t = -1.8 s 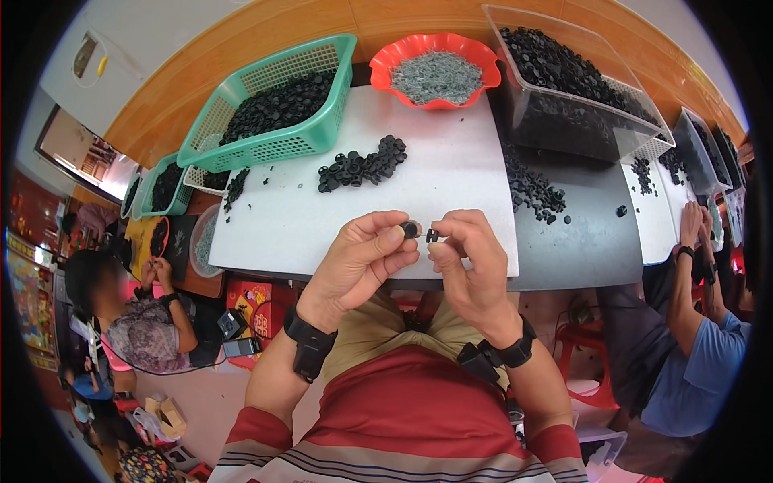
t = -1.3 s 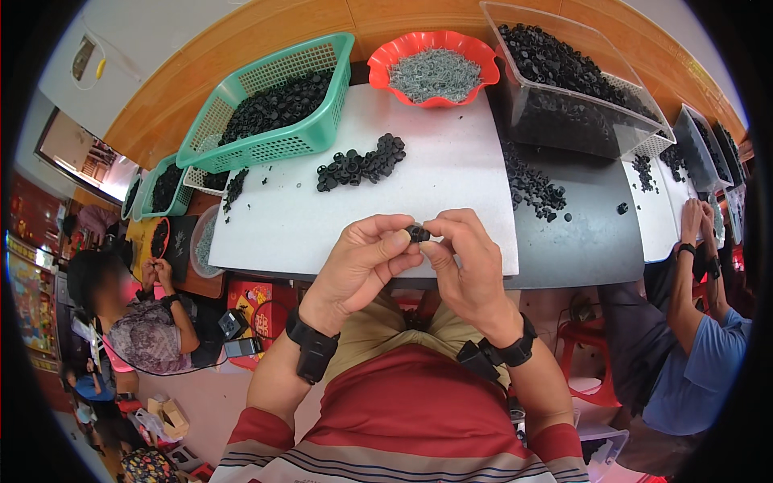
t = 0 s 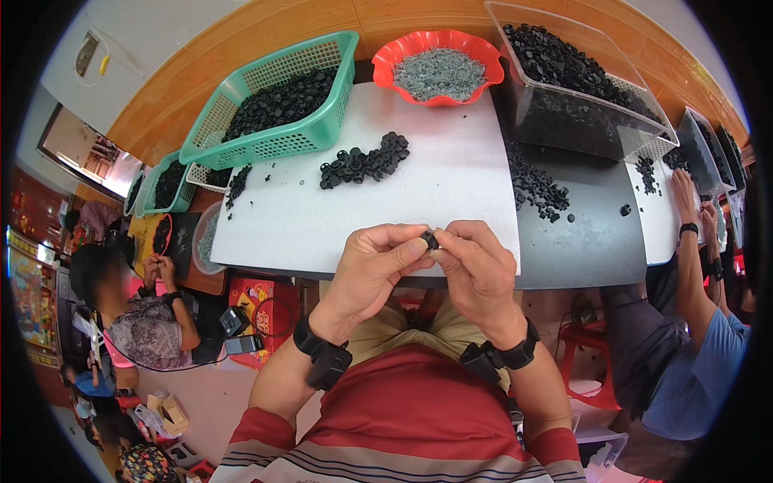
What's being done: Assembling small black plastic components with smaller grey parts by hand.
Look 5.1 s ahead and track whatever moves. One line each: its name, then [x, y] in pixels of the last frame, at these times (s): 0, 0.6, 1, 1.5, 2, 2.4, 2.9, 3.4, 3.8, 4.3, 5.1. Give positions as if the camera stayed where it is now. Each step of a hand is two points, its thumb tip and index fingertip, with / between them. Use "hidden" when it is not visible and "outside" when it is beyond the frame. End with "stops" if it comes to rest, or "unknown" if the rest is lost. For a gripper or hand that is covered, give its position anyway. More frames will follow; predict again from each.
black round plastic cap: [428, 239] [438, 246] [448, 252] [446, 265] [424, 247] [407, 234] [388, 218] hidden hidden hidden hidden
small black wheel with grey pin: [432, 242] [443, 248] [452, 253] [449, 266] hidden hidden hidden hidden hidden hidden hidden
left hand: [416, 242]/[426, 230] [427, 252]/[439, 237] [436, 257]/[444, 243] [437, 266]/[431, 254] [437, 266]/[433, 256] [438, 260]/[436, 251] [387, 227]/[387, 220] [269, 133]/[268, 124] [297, 172]/[289, 153] unknown
right hand: [436, 249]/[440, 232] [445, 253]/[452, 243] [448, 262]/[457, 249] [447, 272]/[441, 254] [441, 272]/[441, 255] [440, 275]/[436, 248] [450, 261]/[450, 241] [448, 259]/[447, 242] [452, 261]/[450, 245] [448, 261]/[445, 243] [442, 258]/[437, 233]

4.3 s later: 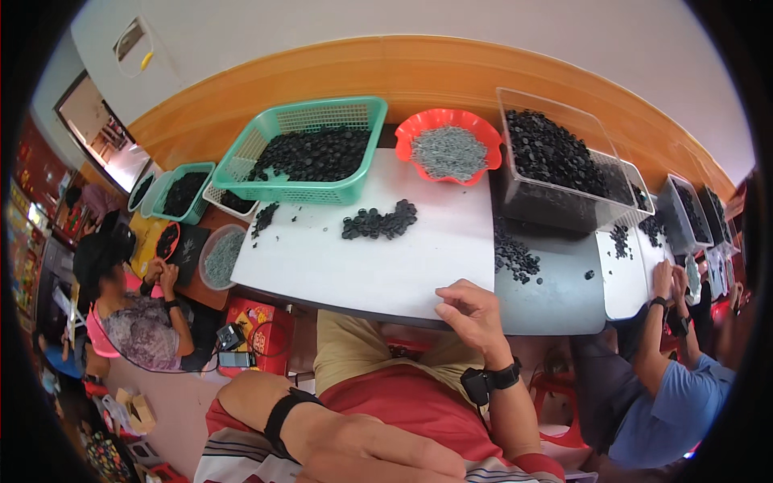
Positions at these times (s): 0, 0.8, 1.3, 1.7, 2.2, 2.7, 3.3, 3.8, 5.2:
left hand: outside [439, 297]/[434, 286] [374, 254]/[363, 227] [380, 253]/[365, 216] [379, 250]/[362, 215] [379, 254]/[368, 221] [389, 255]/[387, 219] [387, 260]/[384, 225] [402, 269]/[406, 254]

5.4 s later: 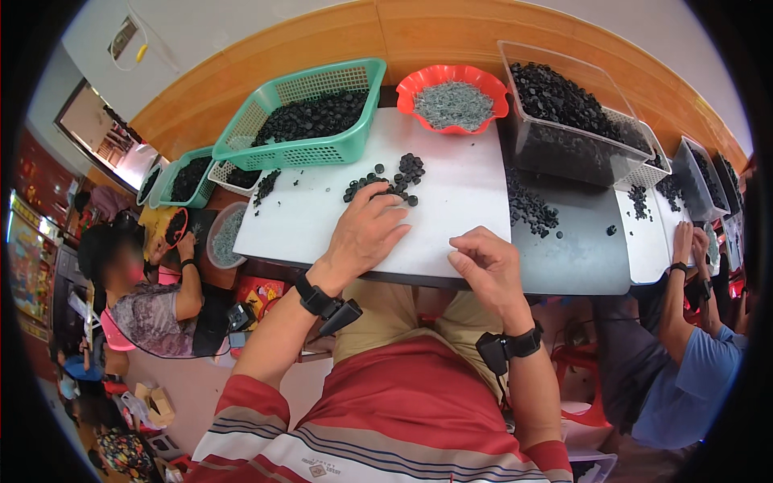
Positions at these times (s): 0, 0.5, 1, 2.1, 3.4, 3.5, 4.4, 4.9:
bunch of small grey pins: hidden hidden hidden hidden hidden hidden [474, 106] [465, 147]
left hand: [403, 228]/[404, 213] [392, 226]/[393, 213] [398, 227]/[399, 215] [407, 241]/[406, 226] [409, 247]/[406, 231] [409, 248]/[407, 231] [407, 244]/[405, 230] [405, 241]/[402, 229]
right hand: [452, 257]/[451, 246] [454, 252]/[453, 242] [457, 251]/[456, 243] [467, 124]/[463, 110] [478, 110]/[470, 106] [479, 107]/[471, 104] [474, 108]/[475, 100] [473, 153]/[476, 145]

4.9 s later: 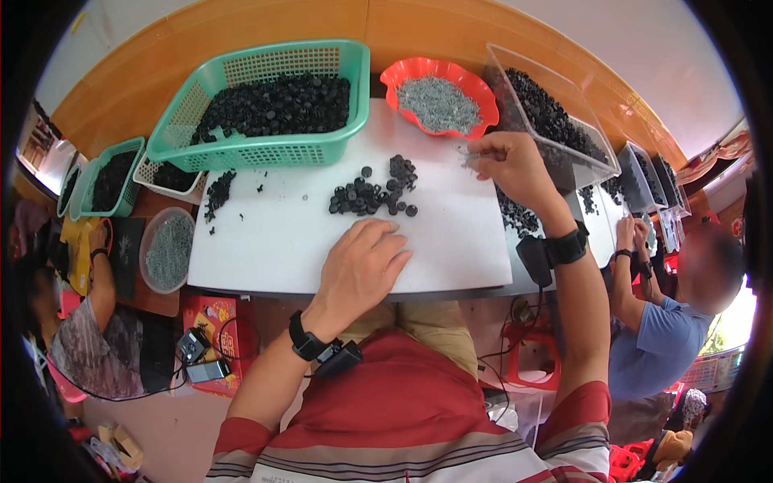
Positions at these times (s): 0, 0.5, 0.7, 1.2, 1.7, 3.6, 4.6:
bunch of small grey pins: [467, 155] [457, 213] stops
right hand: [473, 160]/[473, 151] [468, 214]/[463, 203] [469, 215]/[464, 204] [473, 212]/[468, 204] [417, 214]/[415, 196] [477, 216]/[465, 201] [492, 235]/[481, 224]

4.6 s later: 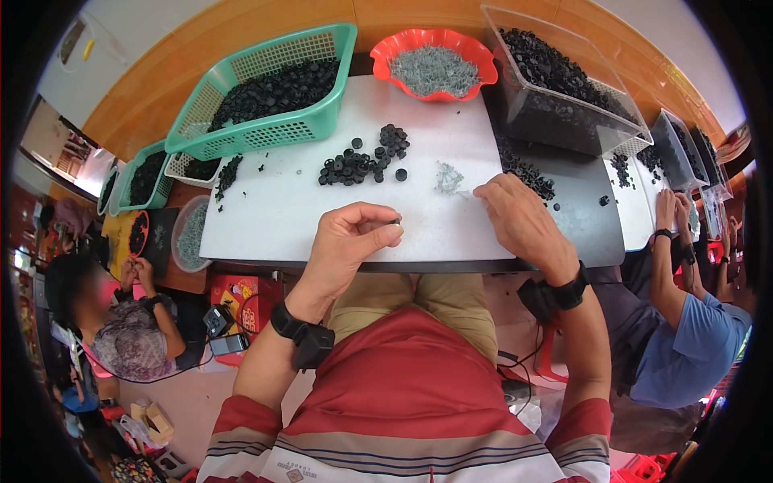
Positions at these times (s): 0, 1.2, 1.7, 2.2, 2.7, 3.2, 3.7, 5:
small black wheel: [397, 222] [403, 229] [405, 233] [409, 232] [419, 235] [424, 234] [430, 228] [440, 233]
single grey pin: [469, 194] [409, 229] [412, 234] [415, 232] [417, 230] [424, 227] hidden hidden
left hand: [393, 232]/[394, 218] [393, 233]/[398, 221] [397, 238]/[402, 224] [398, 235]/[404, 226] [406, 237]/[410, 232] [407, 232]/[416, 219] [412, 228]/[420, 214] [425, 226]/[427, 224]
right hand: [496, 204]/[482, 192] [416, 240]/[414, 230] [422, 242]/[418, 232] [419, 239]/[415, 223] [419, 249]/[419, 222] [423, 247]/[421, 216] [433, 238]/[436, 223] [436, 243]/[447, 225]

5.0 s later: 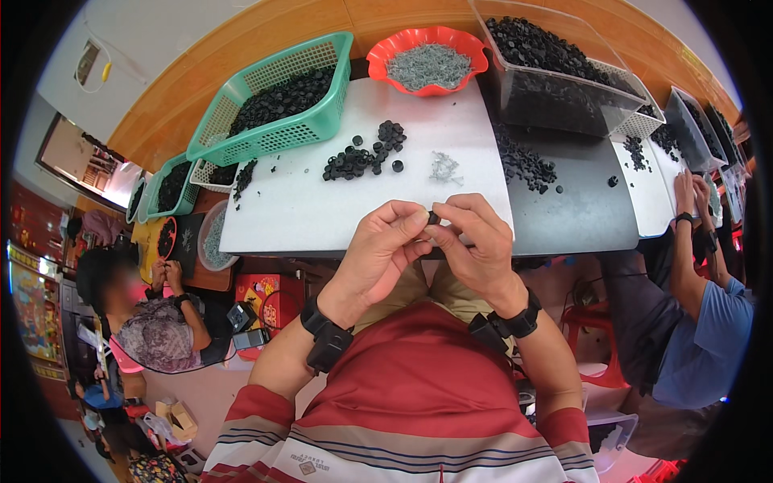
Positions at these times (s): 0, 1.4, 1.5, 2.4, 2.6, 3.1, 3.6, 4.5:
small black wheel: [432, 219] [455, 211] [455, 212] [443, 208] [446, 207] [456, 207] [436, 210] [415, 200]
single grey pin: hidden [448, 208] [448, 209] hidden hidden hidden [429, 206] [409, 199]
black round plastic cap: [397, 165] [405, 194] [406, 197] hidden hidden [416, 201] [405, 207] [396, 194]
left hand: [417, 212]/[420, 210] [406, 203]/[409, 188] [407, 205]/[410, 192] [406, 215]/[409, 208] [406, 215]/[411, 208] [410, 207]/[412, 199] [390, 207]/[402, 195] [378, 195]/[390, 181]
right hand: [430, 229]/[437, 209] [451, 223]/[459, 207] [450, 224]/[459, 207] [441, 221]/[448, 204] [443, 218]/[450, 201] [454, 216]/[458, 201] [433, 223]/[440, 202] [415, 212]/[418, 191]

